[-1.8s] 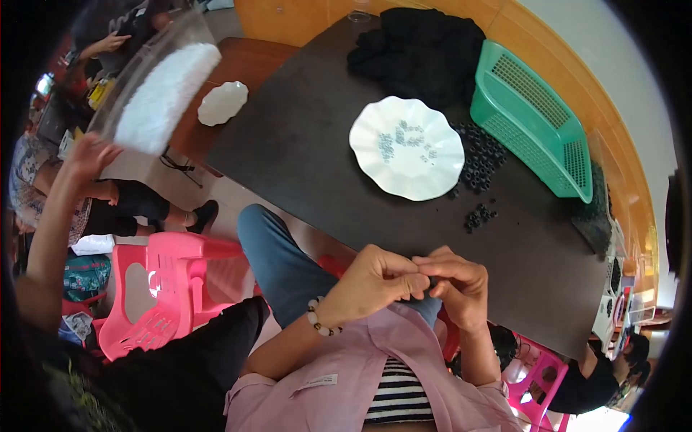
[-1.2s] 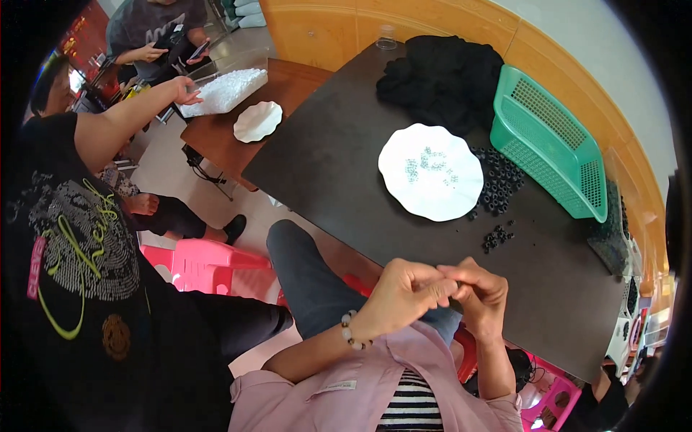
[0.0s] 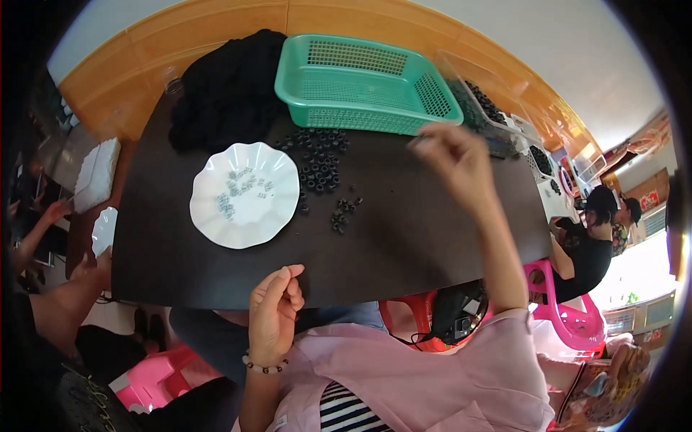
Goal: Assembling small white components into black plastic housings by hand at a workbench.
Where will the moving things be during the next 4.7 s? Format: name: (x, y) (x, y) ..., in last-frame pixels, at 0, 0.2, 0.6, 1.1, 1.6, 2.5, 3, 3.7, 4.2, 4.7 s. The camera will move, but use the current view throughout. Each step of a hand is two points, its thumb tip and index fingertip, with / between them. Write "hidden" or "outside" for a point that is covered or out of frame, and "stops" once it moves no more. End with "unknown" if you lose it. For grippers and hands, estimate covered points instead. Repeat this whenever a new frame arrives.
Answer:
black plastic housing: hidden hidden hidden hidden hidden hidden (339, 185) (321, 290) (301, 294) (315, 306)
left hand: (286, 269)/(302, 267) (293, 269)/(308, 267) (292, 273)/(306, 271) (294, 275)/(309, 269) (293, 274)/(308, 269) (291, 274)/(306, 268) (291, 272)/(306, 267) (310, 288)/(325, 287) (291, 302)/(310, 291) (313, 312)/(317, 292)
right hand: (414, 163)/(411, 152) (503, 103)/(507, 99) (458, 100)/(458, 97) (302, 191)/(296, 183) (276, 188)/(273, 183) (370, 184)/(365, 176) (345, 189)/(343, 179) (334, 291)/(313, 282) (330, 286)/(321, 276) (325, 306)/(323, 302)

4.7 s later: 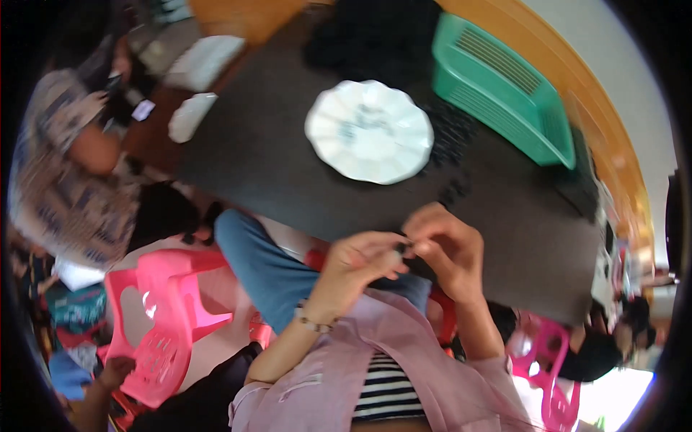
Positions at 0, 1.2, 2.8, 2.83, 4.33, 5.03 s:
black plastic housing: (400, 248) (415, 241) (423, 232) stops
left hand: (398, 252)/(407, 238) (404, 236)/(422, 237) (412, 228)/(425, 235) stops
right hand: (417, 247)/(418, 242) (418, 249)/(420, 242) (429, 242)/(423, 221) (428, 243)/(422, 221) (493, 199)/(495, 195) (483, 204)/(478, 198)

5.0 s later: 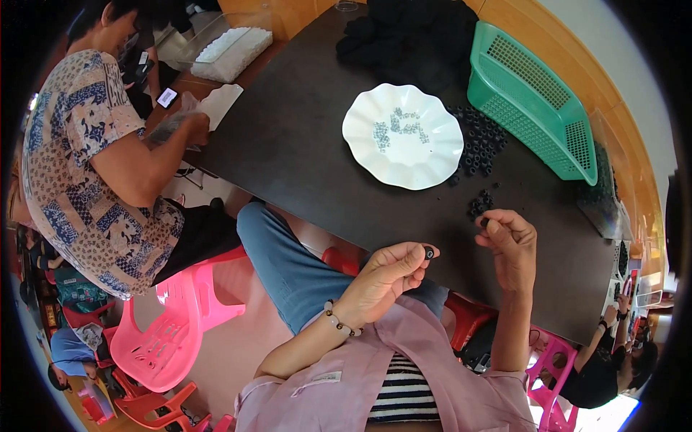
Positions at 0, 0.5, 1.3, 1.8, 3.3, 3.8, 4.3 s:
black plastic housing: (428, 253) (422, 252) (422, 261) (423, 269) (420, 278) (419, 276) (426, 280)
black plastic plunger: (483, 224) (443, 251) (433, 265) (430, 274) (428, 280) (425, 278) hidden
left hand: (419, 247)/(433, 254) (412, 248)/(425, 253) (411, 256)/(426, 258) (412, 264)/(423, 265) (409, 272)/(416, 283) (410, 269)/(410, 284) (419, 278)/(419, 283)
right hand: (490, 221)/(486, 213) (452, 257)/(450, 241) (436, 273)/(441, 262) (433, 277)/(439, 268) (427, 292)/(414, 268) (419, 286)/(413, 263) (425, 289)/(416, 273)

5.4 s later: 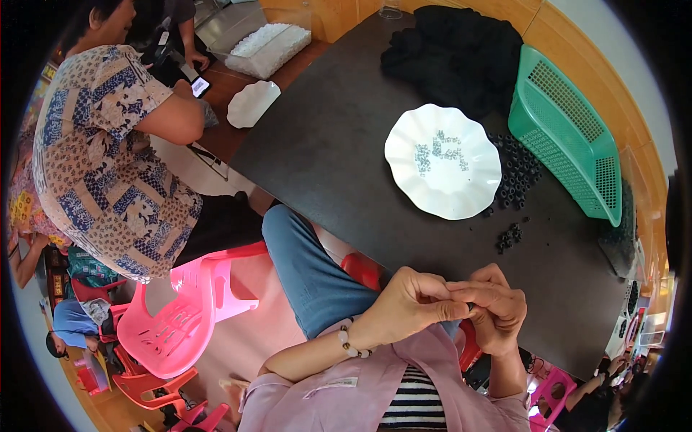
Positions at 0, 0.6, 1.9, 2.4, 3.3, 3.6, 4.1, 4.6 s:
black plastic housing: hidden hidden hidden (521, 208) (484, 287) (471, 291) (448, 286) (446, 279)
left hand: (467, 309)/(464, 309) (449, 276)/(454, 280) (453, 277)/(463, 269) (455, 280)/(465, 274) (461, 274)/(469, 283) (464, 288)/(471, 289) (442, 278)/(446, 291) (440, 271)/(446, 286)
right hand: (456, 311)/(456, 294) (457, 305)/(454, 262) (642, 227)/(644, 226) (528, 216)/(536, 210) (490, 299)/(502, 253) (483, 303)/(485, 262) (525, 259)/(528, 245) (521, 234)/(522, 225)

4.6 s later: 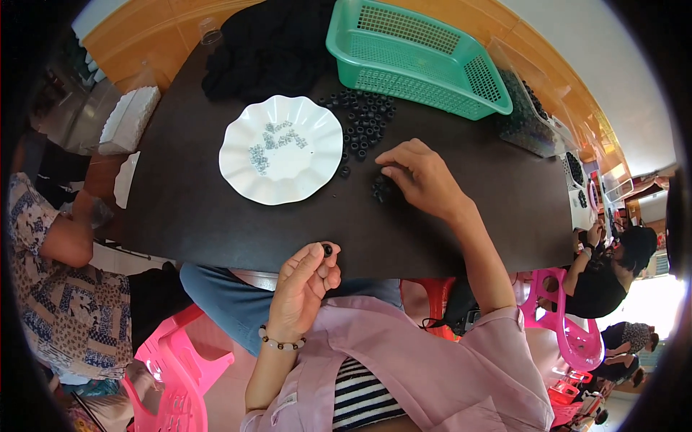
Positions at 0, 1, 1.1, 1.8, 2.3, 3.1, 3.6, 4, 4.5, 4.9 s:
black plastic housing: (327, 249) (337, 251) (337, 251) (337, 251) (337, 250) (313, 234) (323, 238) (319, 235) stops
small silver spring: hidden hidden hidden hidden (289, 149) (314, 213) (324, 237) (320, 235) stops
left hand: (315, 245)/(331, 255) (325, 250)/(344, 253) (326, 250)/(345, 253) (326, 249)/(347, 254) (326, 248)/(347, 252) (299, 235)/(323, 233) (310, 240)/(328, 244) (305, 237)/(327, 235) stops
right hand: (392, 170)/(386, 161) (293, 159)/(282, 156) (290, 160)/(280, 159) (296, 157)/(292, 149) (300, 151)/(294, 143) (323, 211)/(316, 206) (335, 236)/(329, 232) (364, 208)/(357, 200) (411, 174)/(409, 164) (400, 176)/(399, 164)

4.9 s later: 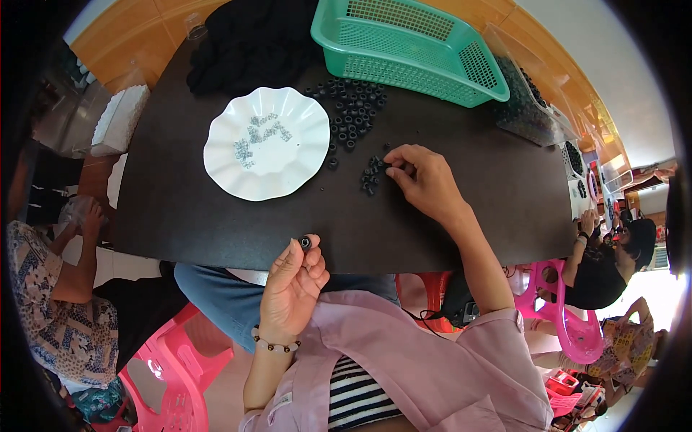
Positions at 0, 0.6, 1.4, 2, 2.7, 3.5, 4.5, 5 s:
black plastic housing: (305, 243) (313, 243) (326, 250) (329, 257) (333, 271) (350, 310) (454, 127) hidden
small silver spring: (305, 243) (313, 243) (329, 250) hidden hidden hidden hidden hidden
black plastic plunger: (387, 166) (378, 199) (341, 242) (337, 258) (343, 272) hidden hidden hidden
left hand: (289, 242)/(314, 238) (297, 243)/(321, 240) (312, 250)/(335, 247) (313, 259)/(334, 259) (324, 271)/(337, 264) (346, 316)/(346, 311) (337, 249)/(352, 234) (332, 251)/(347, 236)
right hand: (393, 172)/(392, 160) (386, 203)/(381, 191) (349, 245)/(345, 233) (346, 260)/(342, 249) (345, 269)/(330, 256) (370, 306)/(332, 302) (465, 133)/(459, 124) (539, 83)/(542, 83)

